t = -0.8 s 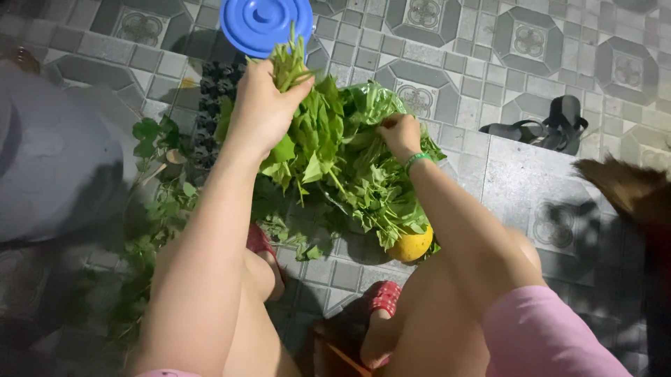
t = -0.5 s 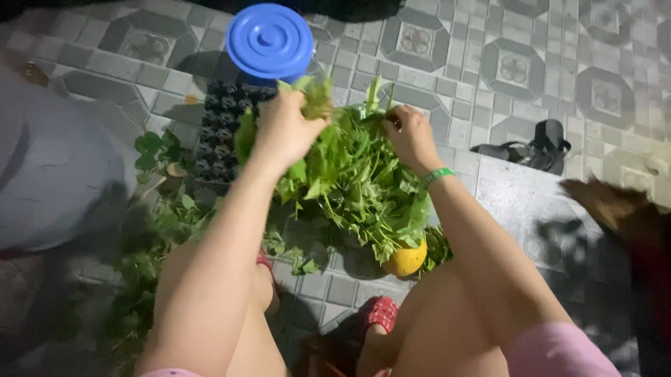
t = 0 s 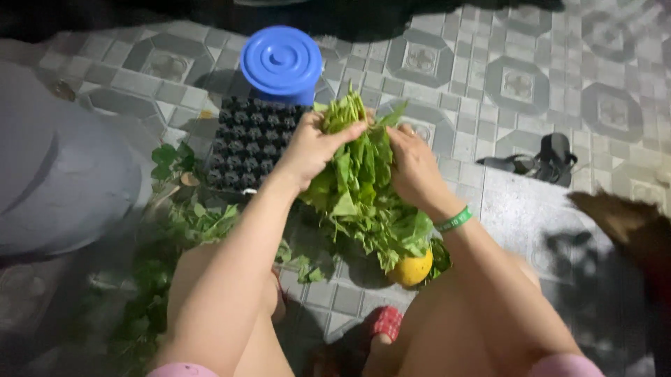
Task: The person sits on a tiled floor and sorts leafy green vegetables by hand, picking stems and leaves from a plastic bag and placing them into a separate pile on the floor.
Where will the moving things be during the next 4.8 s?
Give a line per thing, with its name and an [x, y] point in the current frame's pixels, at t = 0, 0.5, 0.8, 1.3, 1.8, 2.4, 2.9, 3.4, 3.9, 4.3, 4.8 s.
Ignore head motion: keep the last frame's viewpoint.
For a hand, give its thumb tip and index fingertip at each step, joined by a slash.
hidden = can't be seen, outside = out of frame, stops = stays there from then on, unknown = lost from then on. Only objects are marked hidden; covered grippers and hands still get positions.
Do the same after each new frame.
bunch of leafy green stems: [351, 157] [314, 142] [320, 137] [353, 170] [363, 184] [307, 128] [310, 126] [321, 168] [340, 207] [364, 202] [345, 191]
leafy green stem: hidden hidden [367, 173] [400, 156] [385, 174] hidden hidden hidden hidden hidden hidden
leafy green stem: hidden hidden hidden hidden hidden hidden [366, 193] [388, 160] [376, 185] [388, 192] hidden
left hand: [378, 121]/[353, 115] [317, 99]/[320, 99] [323, 99]/[322, 98] [369, 141]/[355, 136] [389, 153]/[383, 144] [295, 82]/[278, 81] [301, 78]/[286, 72] [341, 153]/[342, 147] [371, 187]/[369, 177] [397, 188]/[393, 171] [374, 167]/[367, 149]
right hand: [392, 154]/[379, 144] [375, 175]/[388, 186] [370, 180]/[378, 184] [391, 147]/[385, 152] [386, 170]/[385, 177] [376, 192]/[376, 191] [385, 195]/[389, 205] [407, 167]/[412, 177] [392, 183]/[396, 186] [388, 173]/[395, 176] [398, 175]/[394, 159]

